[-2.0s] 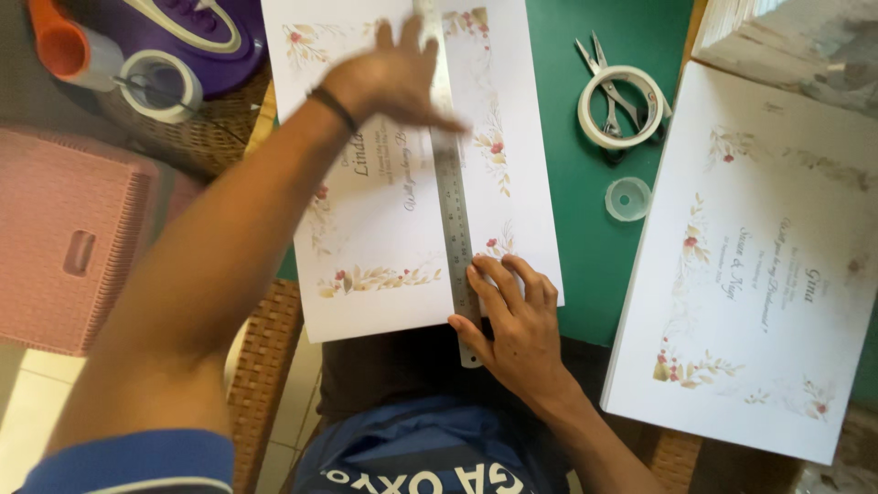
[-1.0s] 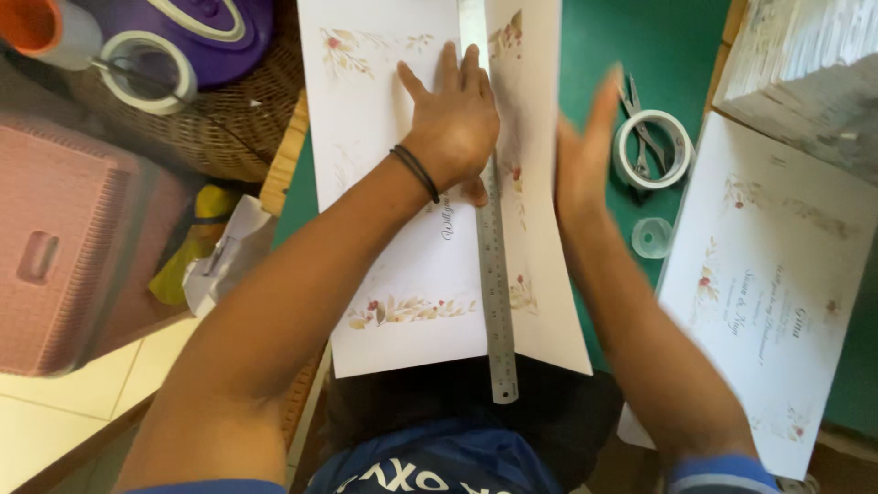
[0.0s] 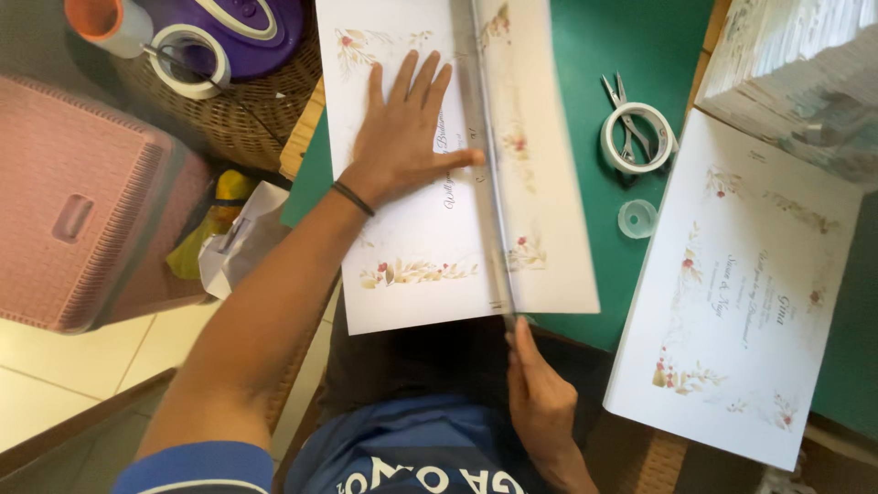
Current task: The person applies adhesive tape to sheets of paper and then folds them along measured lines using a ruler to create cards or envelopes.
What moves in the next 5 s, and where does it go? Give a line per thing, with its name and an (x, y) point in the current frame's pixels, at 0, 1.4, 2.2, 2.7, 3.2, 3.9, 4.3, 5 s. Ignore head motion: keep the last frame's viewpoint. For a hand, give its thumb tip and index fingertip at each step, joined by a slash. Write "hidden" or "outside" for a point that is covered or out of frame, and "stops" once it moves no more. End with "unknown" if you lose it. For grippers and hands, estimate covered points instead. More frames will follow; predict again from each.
floral card printed 'Linda': (453, 158) (416, 167) (427, 144) (418, 131) (430, 139) (428, 138) (414, 163) (414, 219)
steel ruler: (488, 158) (460, 163) (475, 150) (479, 152) (483, 145) (531, 163) (543, 140) (544, 137)
small clear plastic cap: (637, 218) (628, 228) (528, 281) (517, 160) (558, 205) (616, 270) (637, 235) (637, 235)
left hand: (481, 155)/(445, 64) (484, 198)/(464, 91) (484, 198)/(447, 84) (487, 201)/(469, 77) (494, 209)/(479, 89) (534, 228)/(524, 111) (494, 326)/(514, 280) (388, 69)/(341, 23)
right hand: (501, 362)/(522, 316) (608, 249)/(610, 228) (536, 304)/(524, 281) (520, 189)/(501, 164) outside/(502, 1) (582, 319)/(589, 299) (542, 349)/(540, 328) (560, 355)/(585, 297)

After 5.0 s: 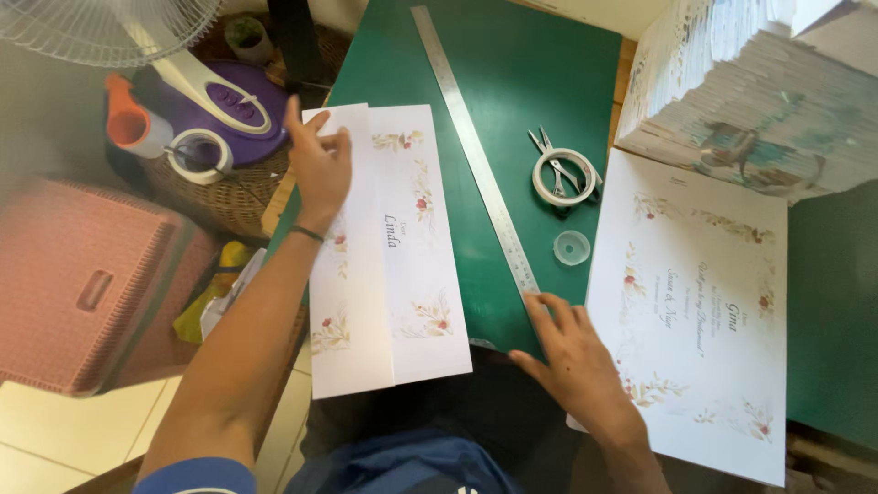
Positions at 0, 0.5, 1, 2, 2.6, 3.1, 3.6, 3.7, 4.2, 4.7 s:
floral card printed 'Linda': (384, 247) (409, 200) (408, 200) (406, 197) (410, 190) (414, 198) (416, 196) (410, 192) (416, 182) (407, 179)
steel ruler: (480, 165) (442, 163) (448, 187) (455, 206) (459, 196) (468, 217) (469, 218) (471, 215) (476, 187) (457, 179)
left hand: (348, 126)/(308, 96) (439, 103)/(417, 58) (442, 118)/(426, 68) (443, 106)/(429, 78) (458, 203)/(438, 111) (459, 209)/(442, 139) (457, 207)/(446, 114) (456, 207)/(439, 110) (465, 190)/(436, 119) (472, 214)/(454, 150)
right hand: (519, 354)/(531, 296) (467, 355)/(472, 302) (456, 345)/(472, 304) (471, 325)/(484, 285) (471, 338)/(485, 281) (552, 240)/(504, 238) (488, 84)/(459, 85) (515, 169)/(479, 163) (548, 337)/(530, 304) (488, 352)/(489, 291)

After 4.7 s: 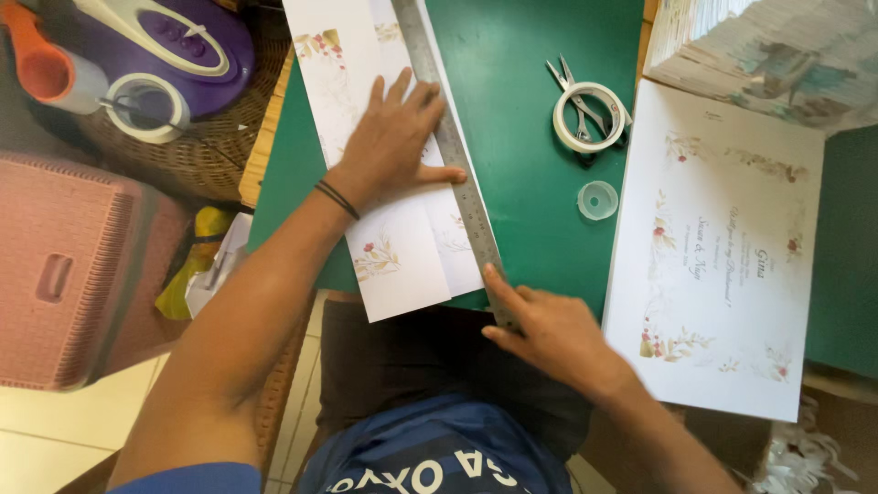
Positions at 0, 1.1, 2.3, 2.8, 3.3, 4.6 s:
floral card printed 'Linda': (391, 144) (395, 149) (393, 148) (386, 160) (397, 175) outside
steel ruler: (450, 144) (464, 122) (446, 161) (467, 186) (522, 217) (522, 217)
small clear plastic cap: (597, 200) (597, 200) hidden (542, 299) (571, 241) (571, 241)
left hand: (467, 181)/(442, 106) (472, 166)/(456, 82) (459, 202)/(420, 77) (473, 210)/(448, 107) (411, 333)/(410, 274) (436, 475)/(400, 476)
right hand: (493, 333)/(491, 268) (513, 304)/(509, 241) unknown

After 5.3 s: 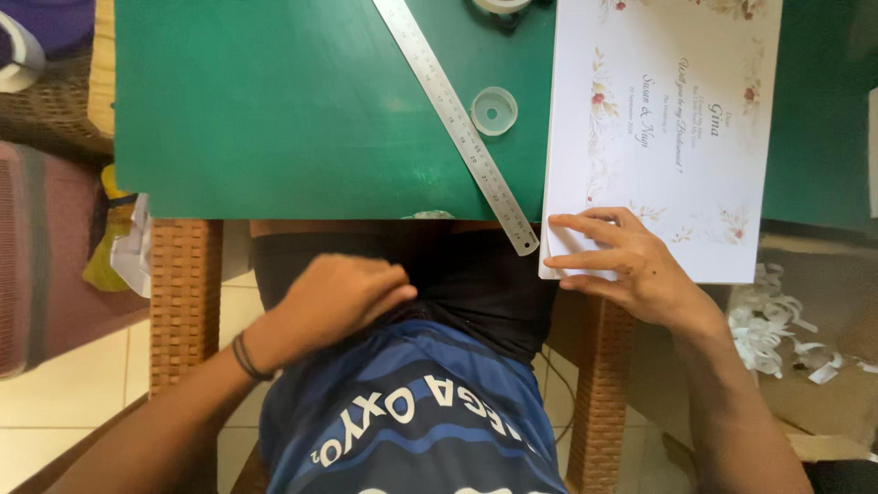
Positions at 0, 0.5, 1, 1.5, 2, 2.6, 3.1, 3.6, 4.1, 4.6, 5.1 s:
roll of white adhesive tape: (501, 3) (501, 3) (501, 3) (501, 3) (501, 3) outside outside (384, 10) (425, 211) (453, 191) (463, 260)
floral sheets printed 'Gina' with blank backs: (661, 110) (661, 110) (661, 110) (654, 104) (664, 119) (427, 132) (185, 230) (178, 238) (198, 159) (198, 159) (219, 163)
left hand: (409, 296)/(388, 292) (380, 169)/(375, 167) (382, 168)/(378, 162) (377, 166)/(376, 159) (373, 171)/(372, 151) (203, 212)/(219, 171) outside outside outside (426, 109)/(427, 121) outside
right hand: (567, 290)/(546, 260) (569, 287)/(551, 264) (557, 279)/(560, 259) (554, 283)/(552, 261) (634, 242)/(628, 207) (385, 250)/(349, 236) (477, 11)/outside (385, 62)/(399, 53) (450, 251)/(441, 240) (470, 242)/(469, 223) (463, 245)/(458, 224)

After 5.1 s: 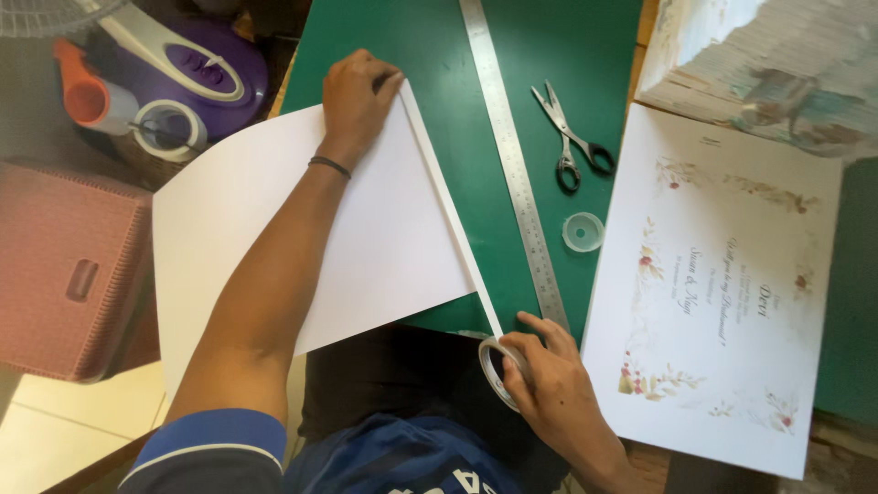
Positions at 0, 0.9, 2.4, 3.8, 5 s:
roll of white adhesive tape: (505, 373) (511, 360) (497, 263) (485, 271) (471, 329)
black-handled scissors: (568, 136) (568, 136) (578, 141) (584, 169) (559, 134)
floral sheets printed 'Gina' with blank backs: (309, 231) (308, 214) (291, 240) (265, 250) (303, 233)
left hand: (399, 74)/(396, 76) (404, 57)/(387, 68) (490, 248)/(484, 274) (483, 240)/(478, 267) (458, 275)/(468, 263)
right hand: (509, 362)/(507, 341) (508, 348)/(503, 332) (584, 162)/(606, 127) (611, 194)/(612, 148) (474, 362)/(469, 354)

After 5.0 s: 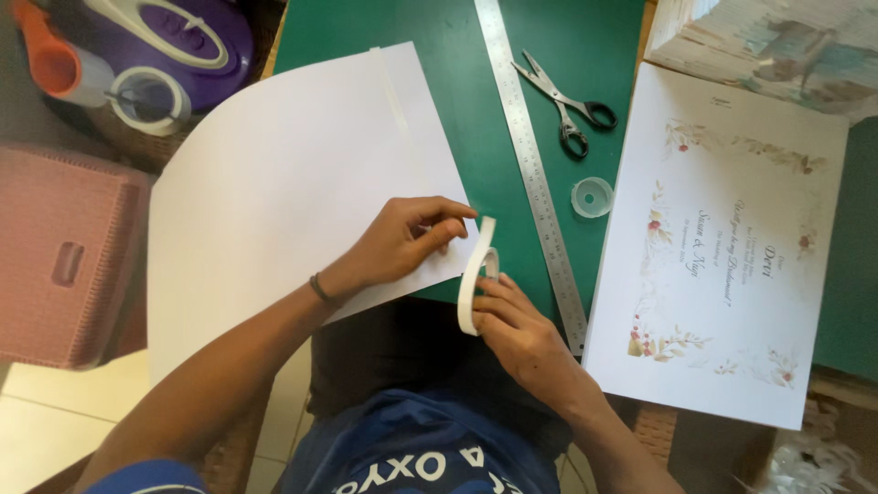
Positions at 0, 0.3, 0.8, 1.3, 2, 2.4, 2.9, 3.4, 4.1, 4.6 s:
roll of white adhesive tape: (477, 290) (485, 298) (499, 331) (504, 326) (507, 327) (513, 303) (491, 230) (503, 227) (497, 218) (482, 247)
black-handled scissors: (562, 104) (562, 104) (562, 104) (562, 104) (562, 104) (562, 104) (554, 89) (547, 213) (546, 217) (557, 93)
floral sheets printed 'Gina' with blank backs: (309, 199) (309, 199) (311, 190) (314, 185) (322, 178) (316, 192) (284, 206) (268, 212) (261, 211) (253, 224)
left hand: (460, 240)/(470, 228) (414, 109)/(418, 114) (401, 35)/(397, 34) (403, 33)/(397, 34) (415, 31)/(401, 20) (478, 310)/(492, 265) (472, 213)/(471, 230) (478, 211)/(466, 228) (472, 207)/(466, 227) (467, 225)/(466, 227)
right hand: (479, 326)/(474, 319) (477, 346)/(487, 294) (504, 316)/(501, 292) (507, 305)/(504, 288) (506, 306)/(500, 281) (504, 305)/(500, 277) (571, 130)/(584, 94) (594, 209)/(559, 192) (603, 215)/(562, 187) (513, 174)/(524, 174)

